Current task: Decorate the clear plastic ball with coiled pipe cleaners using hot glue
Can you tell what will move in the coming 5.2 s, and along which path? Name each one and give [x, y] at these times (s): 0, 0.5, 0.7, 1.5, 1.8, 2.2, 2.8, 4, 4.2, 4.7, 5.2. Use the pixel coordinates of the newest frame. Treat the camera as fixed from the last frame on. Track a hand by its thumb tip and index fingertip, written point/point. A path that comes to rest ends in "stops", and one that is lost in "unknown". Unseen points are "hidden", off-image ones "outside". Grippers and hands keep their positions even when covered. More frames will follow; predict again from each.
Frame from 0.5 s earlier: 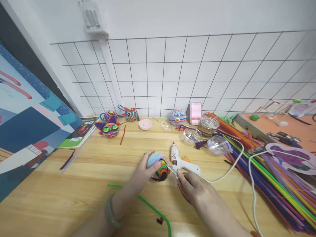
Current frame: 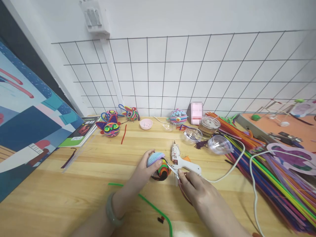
scissors with reddish-brown handles: [177, 175] [177, 175] [177, 175] [177, 174] [176, 175] [177, 177] [177, 178] [175, 181] stops
left hand: [161, 159]/[156, 151] [160, 159]/[157, 150] [160, 158]/[156, 150] [160, 157]/[162, 153] [162, 159]/[162, 155] [161, 159]/[159, 152] [160, 159]/[158, 151] [158, 163]/[158, 156] stops

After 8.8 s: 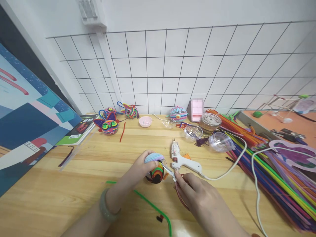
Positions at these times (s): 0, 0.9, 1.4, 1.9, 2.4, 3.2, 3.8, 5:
clear plastic ball with pipe cleaner eyes: [155, 167] [155, 167] [154, 167] [154, 167] [155, 167] [155, 167] [148, 161] [157, 172]
scissors with reddish-brown handles: [175, 180] [175, 179] [176, 179] [174, 181] [174, 182] [174, 181] [176, 180] [183, 191]
left hand: [159, 163]/[159, 157] [160, 161]/[158, 157] [158, 162]/[157, 156] [159, 162]/[157, 157] [160, 162]/[158, 157] [163, 161]/[159, 157] [155, 153]/[152, 151] [162, 164]/[161, 159]
right hand: [179, 183]/[175, 172] [180, 183]/[176, 172] [179, 182]/[175, 172] [179, 184]/[175, 174] [179, 185]/[175, 175] [179, 186]/[174, 175] [179, 184]/[175, 174] [185, 192]/[183, 194]

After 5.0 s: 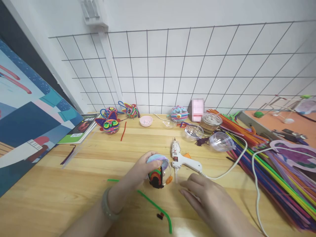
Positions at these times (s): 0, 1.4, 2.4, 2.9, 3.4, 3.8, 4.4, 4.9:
clear plastic ball with pipe cleaner eyes: [157, 170] [165, 173] [164, 176] [171, 175] [180, 165] [173, 169] stops
scissors with reddish-brown handles: [184, 189] hidden [222, 206] stops
left hand: [163, 162]/[162, 158] [165, 164]/[168, 158] [165, 167]/[167, 157] [156, 161]/[166, 152] [172, 188]/[174, 155] [170, 183]/[173, 154] [166, 182]/[173, 155] [166, 183]/[173, 154]
right hand: [185, 190]/[183, 193] [179, 187]/[172, 173] [178, 189]/[180, 161] [175, 187]/[180, 155] [189, 174]/[184, 150] [188, 174]/[175, 155] [179, 179]/[175, 156] [178, 185]/[179, 155]

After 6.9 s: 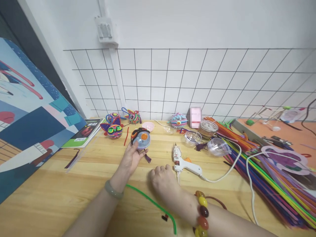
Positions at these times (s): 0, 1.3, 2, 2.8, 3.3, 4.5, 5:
clear plastic ball with pipe cleaner eyes: [141, 139] [156, 158] [169, 164] [170, 166] [171, 166] [159, 153] [162, 158]
left hand: [138, 141]/[139, 138] [156, 171]/[156, 151] [158, 179]/[163, 149] [161, 160]/[167, 153] [170, 178]/[168, 152] [160, 164]/[155, 142] [158, 170]/[160, 146]
right hand: [160, 177]/[156, 177] [194, 183]/[184, 176] [167, 178]/[175, 153] [168, 180]/[177, 156] [171, 180]/[179, 155] [176, 178]/[177, 159] [174, 180]/[180, 158]

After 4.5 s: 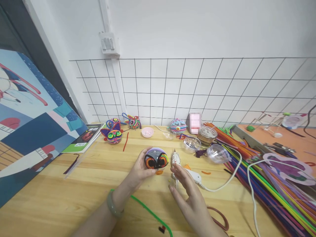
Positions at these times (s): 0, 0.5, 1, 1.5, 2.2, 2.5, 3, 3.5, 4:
clear plastic ball with pipe cleaner eyes: [156, 160] [159, 165] [161, 170] [163, 173] [166, 173] [168, 175] [170, 173] [161, 166] [149, 154]
left hand: [157, 171]/[153, 149] [154, 177]/[158, 153] [152, 182]/[160, 156] [157, 187]/[163, 158] [162, 190]/[163, 158] [167, 196]/[165, 158] [174, 196]/[166, 158] [156, 176]/[160, 155] [147, 157]/[146, 148]
right hand: [173, 186]/[175, 166] [172, 188]/[178, 165] [172, 193]/[176, 169] [173, 193]/[172, 171] [172, 192]/[185, 165] [172, 190]/[185, 163] [179, 182]/[183, 158] [178, 189]/[182, 161] [158, 223]/[156, 230]

